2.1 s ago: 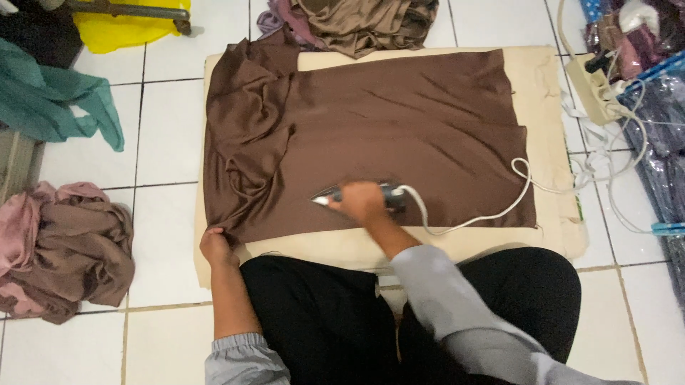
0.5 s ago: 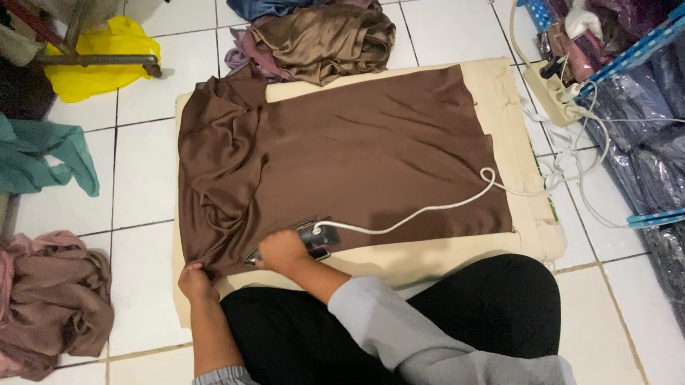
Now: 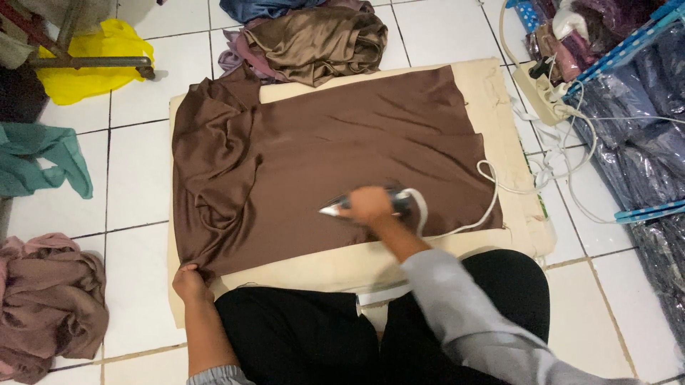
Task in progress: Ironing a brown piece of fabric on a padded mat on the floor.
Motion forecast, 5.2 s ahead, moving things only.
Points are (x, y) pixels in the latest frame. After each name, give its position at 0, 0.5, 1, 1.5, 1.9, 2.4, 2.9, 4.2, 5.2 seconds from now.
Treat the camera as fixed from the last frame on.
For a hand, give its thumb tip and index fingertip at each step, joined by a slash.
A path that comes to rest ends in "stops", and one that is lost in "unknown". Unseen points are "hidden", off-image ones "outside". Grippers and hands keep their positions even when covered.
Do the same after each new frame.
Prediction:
gray electric iron: (367, 205) (489, 204) (456, 209) (483, 224) (459, 225) (404, 230) (345, 240) (317, 236) (448, 220)
right hand: (339, 213)/(362, 212) (464, 192)/(489, 199) (432, 213)/(451, 210) (461, 228)/(477, 223) (437, 231)/(454, 226) (382, 236)/(400, 232) (323, 249)/(341, 242) (288, 245)/(305, 234) (425, 219)/(449, 222)

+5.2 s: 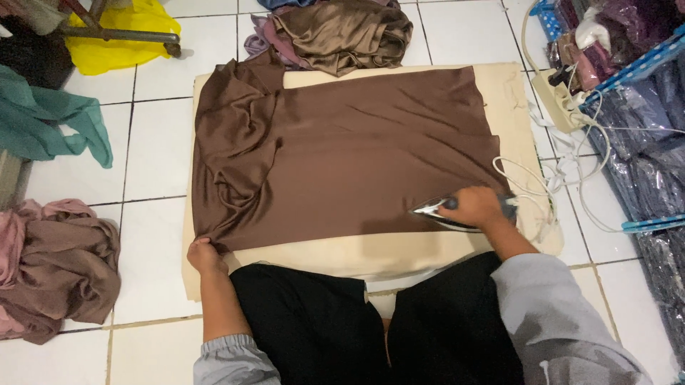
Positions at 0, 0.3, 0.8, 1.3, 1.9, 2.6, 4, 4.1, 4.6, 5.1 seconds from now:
gray electric iron: (463, 210) (402, 219) (373, 216) (498, 210) (451, 211) (310, 224) (463, 213) (445, 215) (343, 219) (307, 220)
right hand: (441, 207)/(464, 212) (376, 221)/(397, 221) (348, 217)/(368, 215) (476, 203)/(501, 210) (427, 210)/(450, 215) (274, 226)/(293, 229) (439, 210)/(462, 215) (420, 209)/(443, 215) (315, 220)/(335, 223) (274, 223)/(295, 220)

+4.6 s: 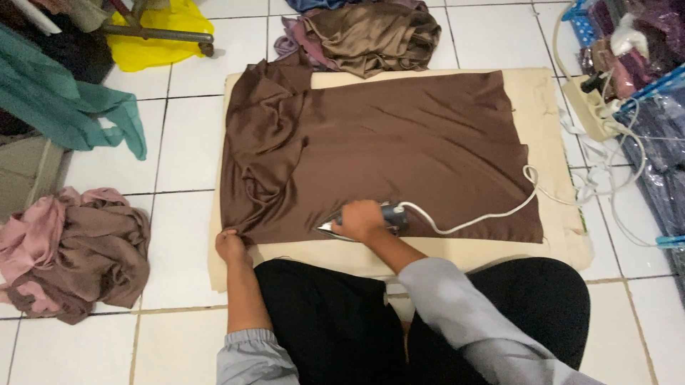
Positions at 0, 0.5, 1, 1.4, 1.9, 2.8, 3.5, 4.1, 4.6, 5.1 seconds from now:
gray electric iron: (363, 221) (327, 222) (450, 209) (526, 217) (542, 185) (597, 159) (583, 169) stops
dark brown satin fabric: (375, 157) (376, 157) (373, 161) (376, 164) (378, 166) (390, 159) (386, 162) (390, 171) (384, 168) (396, 177)
left hand: (231, 235)/(234, 231) (233, 237)/(234, 231) (235, 236)/(236, 233) (255, 243)/(245, 242) (290, 244)/(280, 232) (315, 238)/(310, 231) (311, 238)/(305, 237) (308, 242)/(303, 238) (306, 246)/(303, 241) (292, 248)/(294, 249)
right hand: (335, 222)/(355, 225) (295, 223)/(315, 221) (426, 199)/(449, 211) (513, 194)/(531, 211) (578, 173)/(571, 196) (634, 162)/(616, 176) (597, 179)/(589, 189) (493, 223)/(496, 202) (512, 218)/(511, 211) (559, 225)/(556, 227)

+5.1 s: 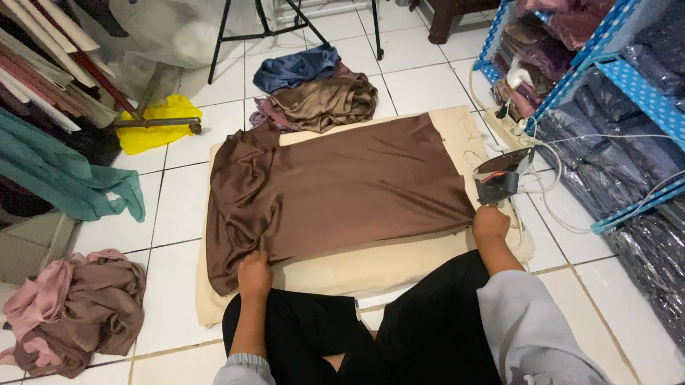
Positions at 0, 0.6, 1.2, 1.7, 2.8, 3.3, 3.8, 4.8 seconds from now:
left hand: (262, 261)/(264, 262) (266, 273)/(266, 268) (263, 264)/(264, 267) (267, 270)/(269, 275) (268, 274)/(268, 279) (269, 264)/(264, 274) (265, 257)/(260, 267) (261, 264)/(264, 268)
right hand: (486, 217)/(486, 219) (500, 212)/(498, 215) (488, 216)/(475, 212) (479, 225)/(481, 227) (476, 235)/(487, 234) (458, 240)/(483, 235) (469, 227)/(480, 225) (479, 222)/(479, 225)

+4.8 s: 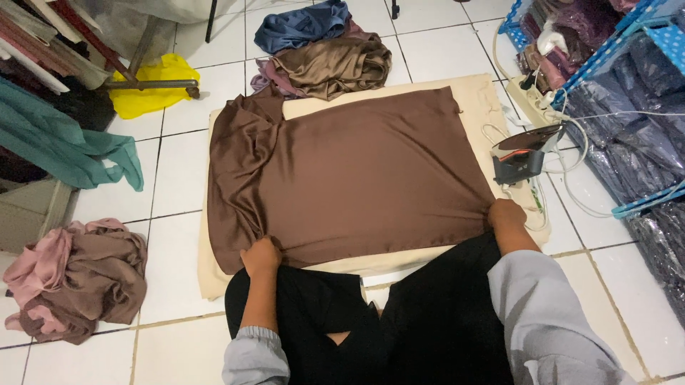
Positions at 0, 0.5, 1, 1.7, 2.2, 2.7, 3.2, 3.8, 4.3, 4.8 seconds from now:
left hand: (267, 250)/(270, 253) (264, 252)/(269, 257) (264, 251)/(269, 257) (300, 262)/(298, 256) (298, 257)/(295, 256) (292, 244)/(285, 244) (295, 258)/(278, 241) (295, 254)/(269, 231) (286, 241)/(271, 233) (287, 231)/(274, 225)
right hand: (500, 210)/(499, 213) (498, 213)/(499, 216) (500, 215)/(501, 217) (454, 249)/(451, 236) (452, 250)/(456, 244) (478, 219)/(490, 217) (486, 214)/(491, 215) (494, 213)/(497, 217) (500, 193)/(522, 194) (510, 165)/(524, 170)

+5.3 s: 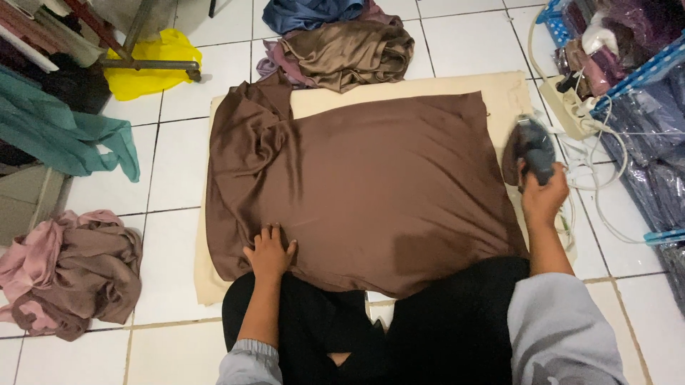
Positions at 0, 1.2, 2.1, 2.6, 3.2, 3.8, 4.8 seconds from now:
gray electric iron: (531, 150) (472, 205) (448, 201) (428, 187) (333, 207) (316, 210) (479, 189)
left hand: (294, 243)/(273, 224) (291, 247)/(273, 235) (290, 244)/(272, 234) (287, 245)/(270, 235) (285, 249)/(262, 234) (273, 249)/(263, 236) (279, 251)/(279, 229)
right hand: (534, 174)/(550, 162) (447, 210)/(468, 205) (429, 209)/(443, 200) (403, 192)/(426, 183) (312, 218)/(327, 209) (296, 224)/(312, 215) (454, 179)/(480, 180)

